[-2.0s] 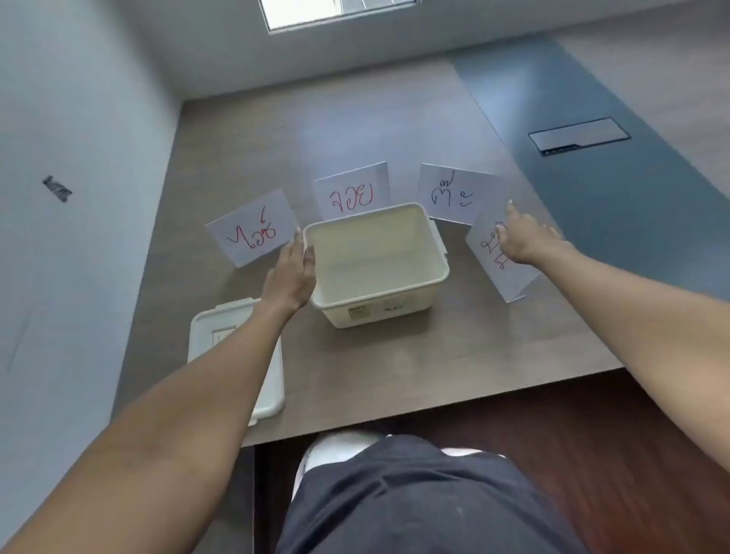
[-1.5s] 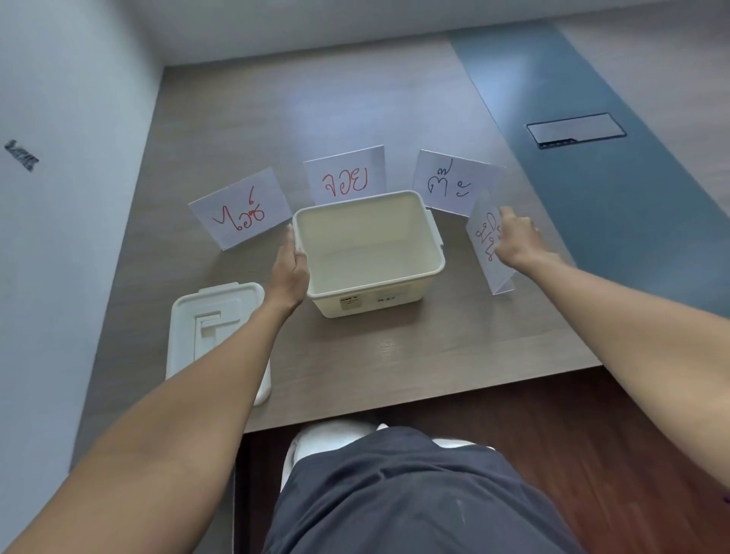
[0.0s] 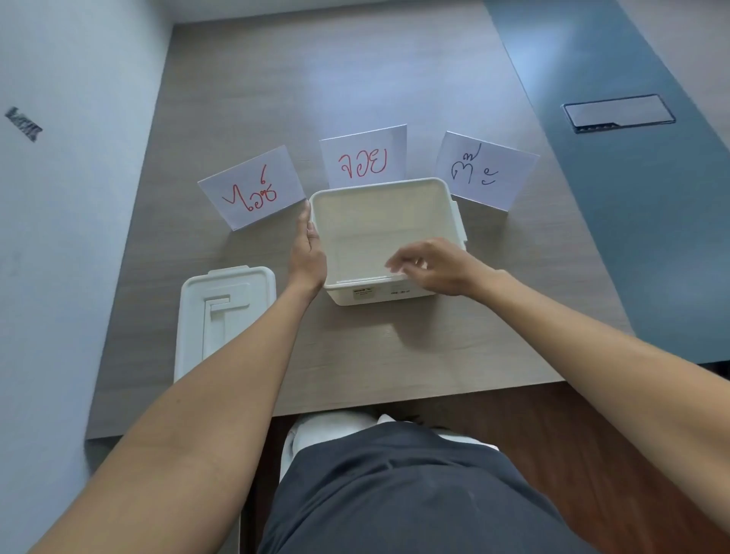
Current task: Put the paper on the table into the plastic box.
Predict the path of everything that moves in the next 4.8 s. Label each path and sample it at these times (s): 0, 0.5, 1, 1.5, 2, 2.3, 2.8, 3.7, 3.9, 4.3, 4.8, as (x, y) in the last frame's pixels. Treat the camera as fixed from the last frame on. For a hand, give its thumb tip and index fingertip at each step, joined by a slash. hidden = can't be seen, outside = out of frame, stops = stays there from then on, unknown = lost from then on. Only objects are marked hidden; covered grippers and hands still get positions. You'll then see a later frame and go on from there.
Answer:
white paper card with red มิ้น writing: (376, 280) (391, 277) (391, 277) (391, 277) (391, 277) hidden hidden hidden hidden hidden hidden
white paper card with dark ต๊ะ writing: (484, 171) (484, 171) (483, 166) (456, 140) (384, 191) (383, 261) (396, 272) stops
white paper card with red จอย writing: (365, 159) (365, 159) (365, 159) (365, 159) (365, 159) (365, 159) (365, 159) (365, 157) (365, 160) (366, 119) (380, 205)
right hand: (407, 262)/(390, 266) (461, 157)/(473, 130) (494, 174)/(486, 158) (486, 137)/(471, 119) (419, 180)/(402, 162) (414, 252)/(392, 239) (400, 216)/(389, 215) (405, 138)/(390, 131) (401, 133)/(388, 134) (411, 86)/(398, 89) (426, 180)/(416, 180)

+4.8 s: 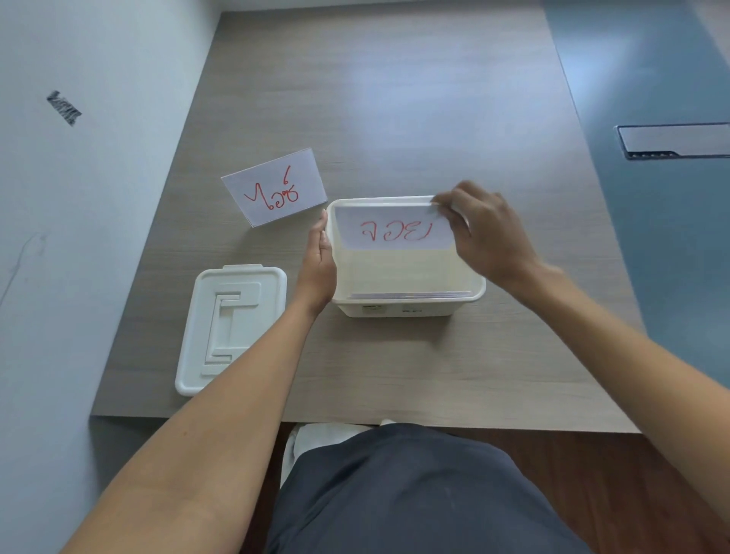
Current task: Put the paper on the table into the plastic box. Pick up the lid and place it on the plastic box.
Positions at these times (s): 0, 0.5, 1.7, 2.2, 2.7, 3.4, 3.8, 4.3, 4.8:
white paper card with red จอย writing: (396, 228) (399, 290) (406, 292) (406, 292) (406, 292) hidden hidden hidden hidden
white paper card with red ไอซ์ writing: (276, 188) (276, 188) (276, 188) (283, 189) (329, 160) (412, 282) (413, 289) stops
left hand: (325, 234)/(327, 213) (323, 234)/(326, 212) (255, 189)/(251, 167) (247, 174)/(251, 174) (281, 143)/(289, 138) (372, 260)/(382, 259) (378, 274)/(390, 274) (344, 231)/(330, 197) (204, 271)/(167, 252)
right hand: (449, 205)/(440, 204) (443, 273)/(428, 272) (473, 223)/(467, 192) (472, 224)/(467, 193) (475, 224)/(467, 193) (477, 227)/(468, 201) (475, 228)/(466, 202) (454, 215)/(458, 192) (269, 225)/(268, 194)

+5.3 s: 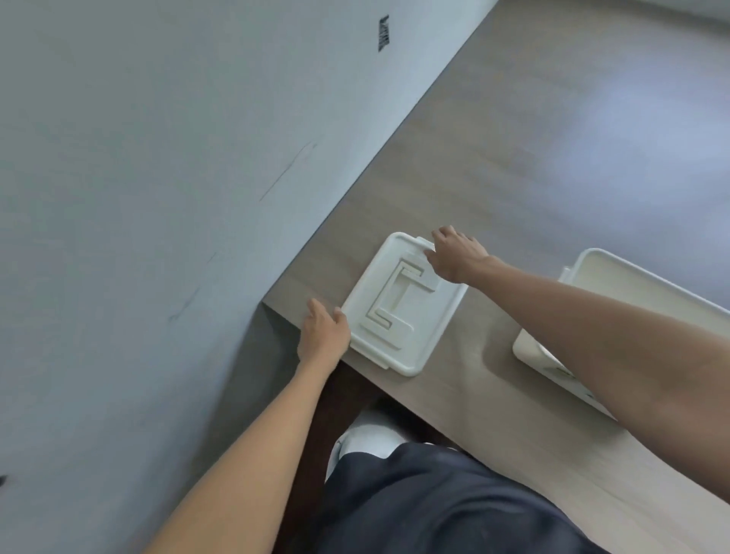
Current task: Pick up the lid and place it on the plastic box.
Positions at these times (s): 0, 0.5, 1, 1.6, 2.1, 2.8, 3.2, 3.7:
white plastic lid with handle: (403, 303) (411, 302) (437, 258) (607, 244) (664, 336) (648, 342) stops
left hand: (336, 309)/(321, 310) (361, 340)/(351, 337) (367, 289)/(367, 287) (504, 212)/(503, 210) (566, 275)/(558, 277) (571, 293)/(547, 287) (566, 293)/(554, 286) (556, 273)/(538, 288)
right hand: (427, 249)/(437, 240) (450, 260)/(454, 263) (504, 221)/(502, 225) (722, 266)/(717, 266) outside outside outside outside

